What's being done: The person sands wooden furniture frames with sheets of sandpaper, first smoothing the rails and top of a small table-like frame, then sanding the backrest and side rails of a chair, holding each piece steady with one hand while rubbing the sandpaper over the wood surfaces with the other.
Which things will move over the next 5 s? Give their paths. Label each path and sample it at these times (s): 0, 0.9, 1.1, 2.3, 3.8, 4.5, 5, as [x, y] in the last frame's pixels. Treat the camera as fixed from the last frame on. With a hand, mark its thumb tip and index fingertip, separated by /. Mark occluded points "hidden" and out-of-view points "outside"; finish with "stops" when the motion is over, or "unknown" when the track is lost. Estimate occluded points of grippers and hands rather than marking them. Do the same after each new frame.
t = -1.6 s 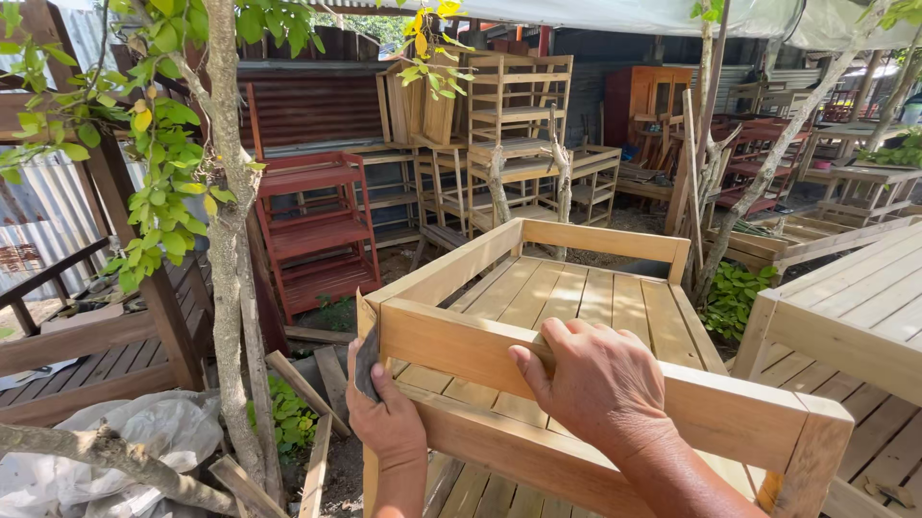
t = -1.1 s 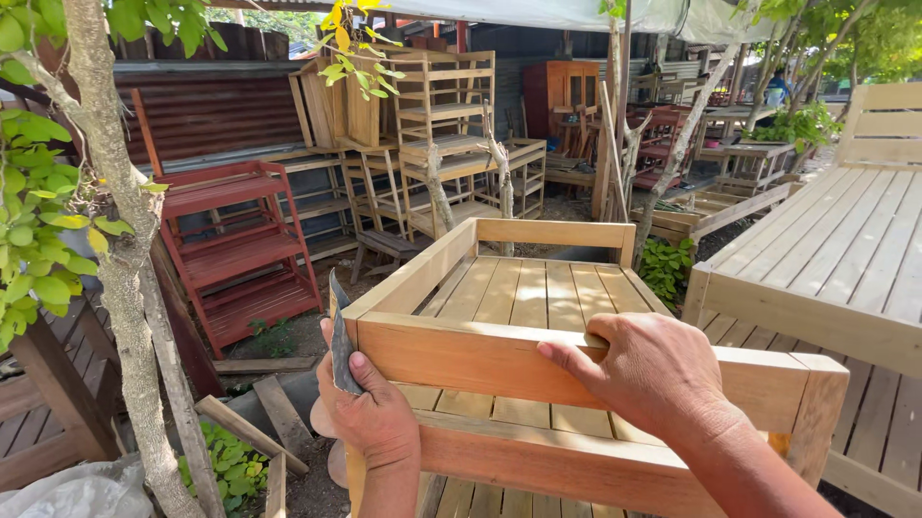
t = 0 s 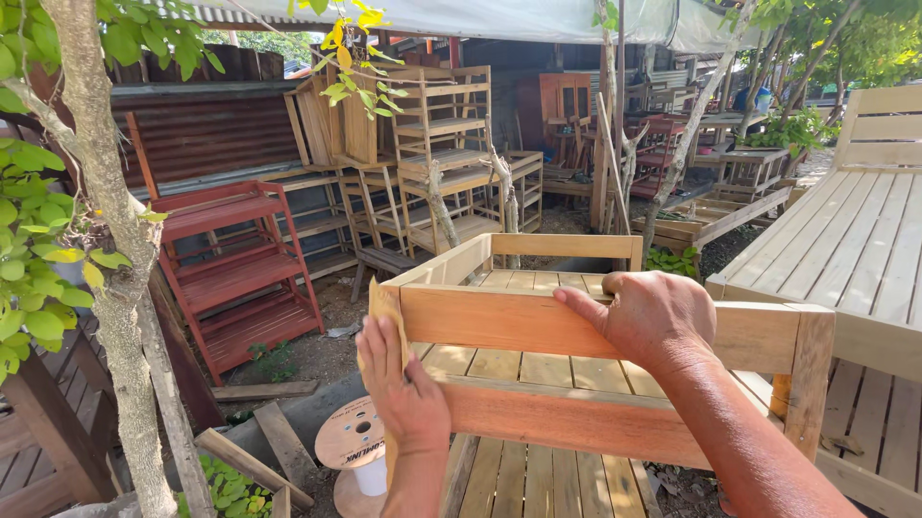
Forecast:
tan sandpaper sheet: [385, 319] [379, 338] [394, 341] [383, 265] [400, 256] [571, 311] [575, 312]
unpainted slatted wooden rack frame: [569, 413] [577, 399] [578, 397] [572, 413] [586, 404] [599, 412] [606, 411]
left hand: [411, 359]/[384, 320] [421, 358]/[394, 326] [433, 376]/[412, 332] [423, 286]/[404, 250] [430, 276]/[417, 246] [582, 348]/[607, 292] [597, 359]/[612, 297]
right hand: [558, 298]/[615, 308] [551, 280]/[604, 292] [552, 278]/[603, 291] [511, 342]/[508, 311] [474, 439]/[478, 426] [684, 271]/[693, 300] [675, 270]/[681, 294]

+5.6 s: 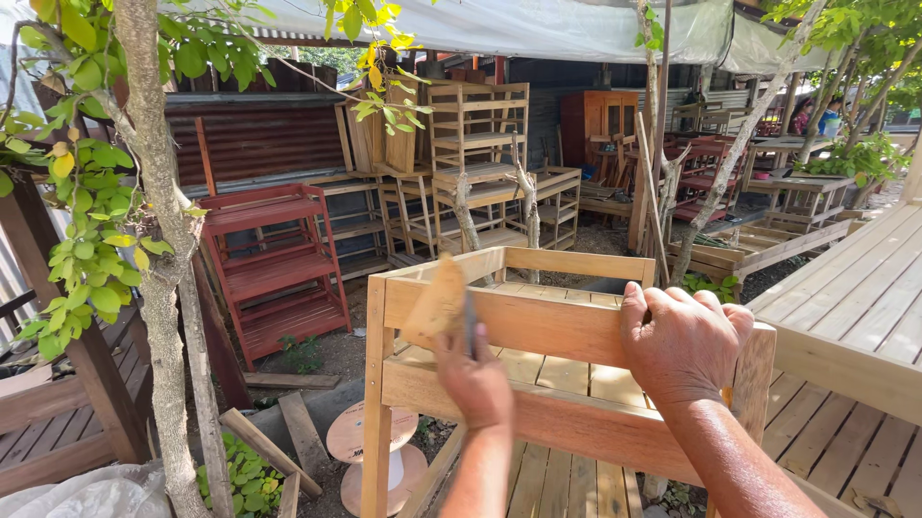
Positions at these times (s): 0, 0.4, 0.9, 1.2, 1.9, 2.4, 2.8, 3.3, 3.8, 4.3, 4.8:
tan sandpaper sheet: [439, 307] [548, 318] [572, 317] [439, 286] [563, 301] [557, 288] [433, 264] [451, 275] [550, 279] [590, 288] [645, 296]
unpainted slatted wooden rack frame: [555, 417] [547, 409] [548, 397] [548, 395] [541, 393] [547, 403] [543, 400] [541, 393] [538, 389] [536, 388] [536, 381]
left hand: [479, 323]/[467, 309] [583, 358]/[583, 324] [593, 376]/[610, 320] [486, 307]/[479, 289] [587, 344]/[598, 303] [579, 322]/[584, 294] [477, 281]/[462, 255] [498, 285]/[491, 249] [603, 307]/[596, 267] [626, 322]/[641, 272] [659, 327]/[693, 289]
right hand: [634, 286]/[649, 316] [635, 282]/[648, 310] [644, 273]/[652, 301] [646, 270]/[652, 294] [652, 269]/[660, 297] [644, 292]/[656, 302] [643, 306]/[674, 304] [681, 286]/[696, 289] [683, 277]/[695, 285] [714, 285]/[709, 286] [685, 359]/[692, 339]

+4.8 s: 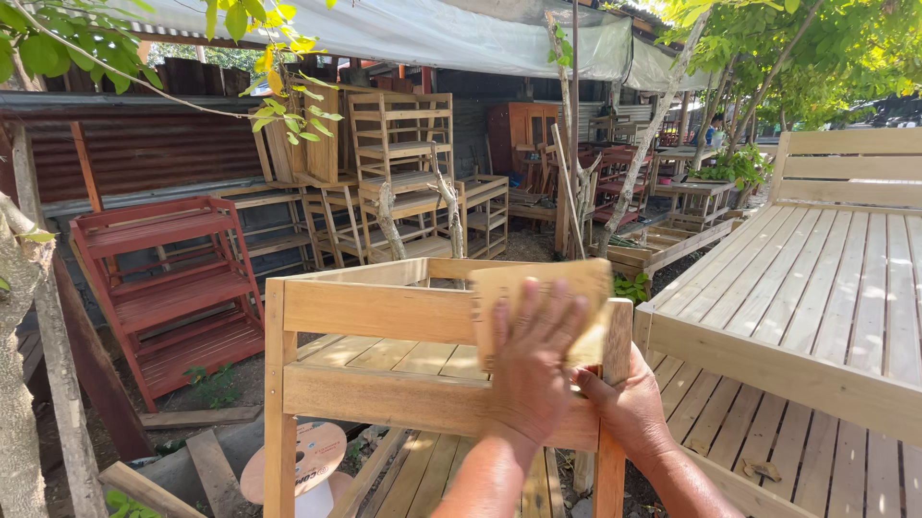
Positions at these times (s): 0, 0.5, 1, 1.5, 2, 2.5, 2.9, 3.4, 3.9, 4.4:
tan sandpaper sheet: [540, 309] [498, 293] [468, 288] [442, 289] [470, 312] [517, 328] [542, 336] [421, 296] [381, 285] [350, 280]
unpainted slatted wooden rack frame: [444, 403] [444, 399] [438, 390] [442, 389] [444, 385] [444, 381] [448, 380] stops
left hand: [556, 339]/[582, 301] [514, 317]/[541, 266] [493, 303]/[509, 266] [455, 320]/[474, 272] [485, 348]/[499, 306] [516, 375]/[546, 325] [559, 387]/[572, 334] [438, 338]/[440, 282] [414, 310]/[398, 267] [389, 291]/[366, 267]
right hand: [583, 368]/[590, 347] [581, 359]/[599, 348] [574, 349]/[593, 341] [576, 349]/[592, 339] [621, 331]/[594, 345] [627, 326]/[596, 337] [628, 325]/[601, 337] [626, 319]/[597, 332] stops

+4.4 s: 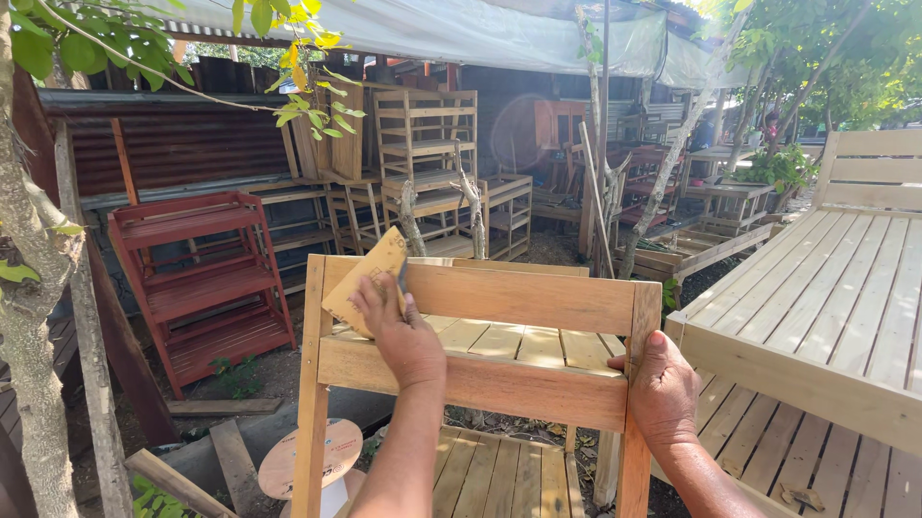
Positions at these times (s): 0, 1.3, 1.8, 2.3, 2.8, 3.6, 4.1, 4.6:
tan sandpaper sheet: [367, 281] [587, 314] [580, 344] [542, 380] [514, 356] [351, 349] [338, 347] [346, 346]
left hand: [408, 294]/[385, 267] [591, 357]/[609, 305] [587, 387]/[583, 341] [544, 422]/[543, 374] [543, 387]/[550, 340] [392, 373]/[373, 330] [360, 352]/[357, 351] [366, 353]/[361, 357]
right hand: [656, 329]/[627, 346] [657, 329]/[627, 341] [671, 329]/[635, 339] [670, 326]/[633, 341] [624, 325]/[645, 322] [630, 325]/[641, 339] stops

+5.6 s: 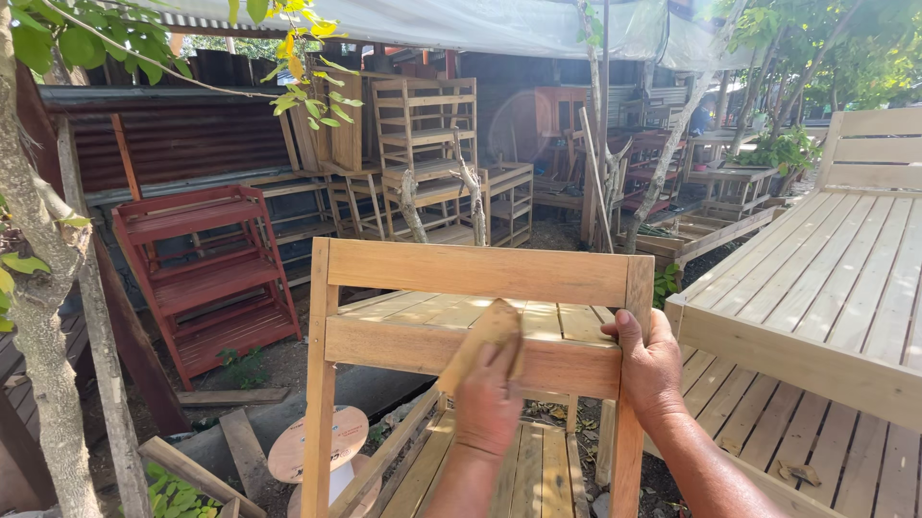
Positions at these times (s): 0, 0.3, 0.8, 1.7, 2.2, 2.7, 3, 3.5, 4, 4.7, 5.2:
tan sandpaper sheet: [483, 348] [480, 352] [474, 360] [466, 366] [463, 362] [480, 351] [547, 356] [510, 354] [475, 347] [377, 320] [579, 347]
left hand: [513, 370]/[510, 337] [512, 375]/[505, 327] [506, 371]/[493, 345] [497, 377]/[478, 348] [497, 364]/[491, 347] [511, 353]/[506, 338] [570, 368]/[578, 357] [533, 375]/[538, 339] [496, 371]/[507, 341] [397, 327]/[393, 322] [598, 367]/[607, 355]
right hand: [620, 310]/[619, 316] [615, 309]/[609, 316] [608, 315]/[596, 319] [605, 318]/[590, 326] [615, 314]/[590, 318] [614, 314]/[592, 317] [619, 322]/[597, 324] [586, 333]/[599, 330] [604, 325]/[629, 317] [616, 318]/[639, 326] [635, 315]/[615, 331]

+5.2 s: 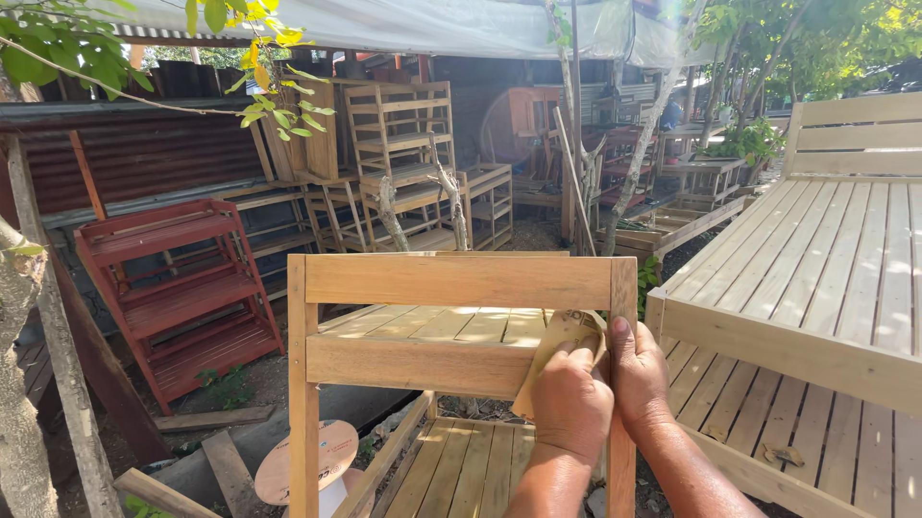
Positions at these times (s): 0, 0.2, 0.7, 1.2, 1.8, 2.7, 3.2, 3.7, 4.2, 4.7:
tan sandpaper sheet: [565, 353] [430, 343] [539, 345] [543, 352] [537, 361] [332, 348] [308, 353] [305, 364] [305, 352] [296, 341]
unpainted slatted wooden rack frame: [457, 368] [454, 369] [448, 366] [450, 366] [456, 364] [467, 368] [472, 378] [476, 371] stops
left hand: [584, 373]/[593, 359] [450, 345]/[444, 345] [559, 356]/[555, 362] [567, 380]/[571, 345] [554, 394]/[566, 356] [361, 350]/[351, 330] [341, 358]/[341, 355] [335, 360]/[329, 355] [319, 356]/[312, 351] [330, 350]/[312, 331]
right hand: [618, 317]/[600, 334] [613, 320]/[591, 336] [608, 322]/[585, 328] [607, 322]/[591, 333] [605, 321]/[598, 331] [535, 367]/[517, 339] [441, 347]/[460, 356] [446, 338]/[464, 348] stops

